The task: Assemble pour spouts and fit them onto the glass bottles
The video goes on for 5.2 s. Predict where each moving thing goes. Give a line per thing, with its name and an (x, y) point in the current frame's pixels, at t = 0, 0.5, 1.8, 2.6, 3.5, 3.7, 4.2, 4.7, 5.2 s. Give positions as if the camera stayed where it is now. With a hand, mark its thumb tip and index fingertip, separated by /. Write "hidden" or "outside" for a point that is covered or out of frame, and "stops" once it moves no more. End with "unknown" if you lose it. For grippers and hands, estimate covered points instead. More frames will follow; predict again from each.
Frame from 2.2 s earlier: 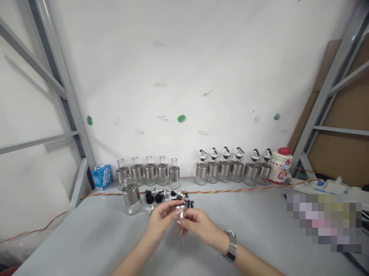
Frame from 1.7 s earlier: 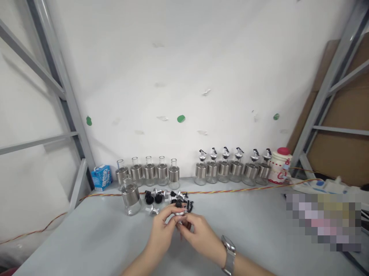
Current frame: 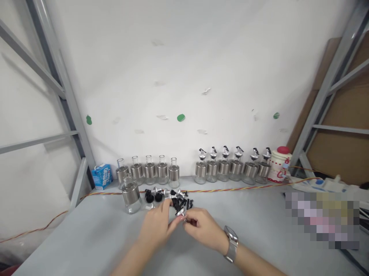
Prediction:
left hand: (179, 216)/(174, 208) (180, 216)/(183, 200) (179, 218)/(180, 197) (176, 220)/(182, 206) (179, 214)/(181, 200) (177, 214)/(172, 214) (180, 217)/(174, 222) (180, 219)/(176, 224) (179, 223)/(180, 227)
right hand: (188, 224)/(191, 231) (187, 226)/(191, 232) (181, 226)/(183, 229) (179, 235)/(179, 240) (180, 219)/(181, 235) (184, 219)/(185, 229) (185, 223)/(188, 228) (186, 222)/(190, 227) (187, 226)/(191, 231)

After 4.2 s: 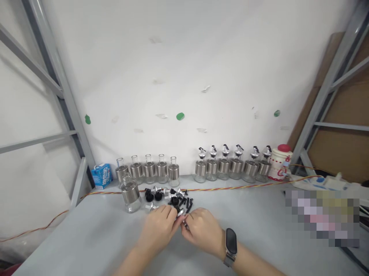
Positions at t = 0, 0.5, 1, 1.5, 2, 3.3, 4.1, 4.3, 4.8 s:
silver and black pour spout: (180, 213) (181, 214) (184, 215) (182, 210) (172, 199) (181, 212) (183, 214) stops
small black spout flip lid: hidden hidden hidden hidden (193, 198) (185, 199) (185, 206) stops
left hand: (180, 216)/(174, 221) (180, 218)/(175, 223) (179, 222)/(179, 225) (180, 223)/(186, 205) (172, 204)/(172, 194) (187, 216)/(185, 214) (190, 220)/(187, 216) stops
right hand: (185, 221)/(188, 227) (186, 221)/(190, 225) (187, 224)/(191, 229) (185, 215)/(187, 216) (198, 200)/(191, 196) (189, 197)/(187, 197) (185, 204)/(183, 204) (186, 204)/(183, 204) (190, 201)/(183, 203)

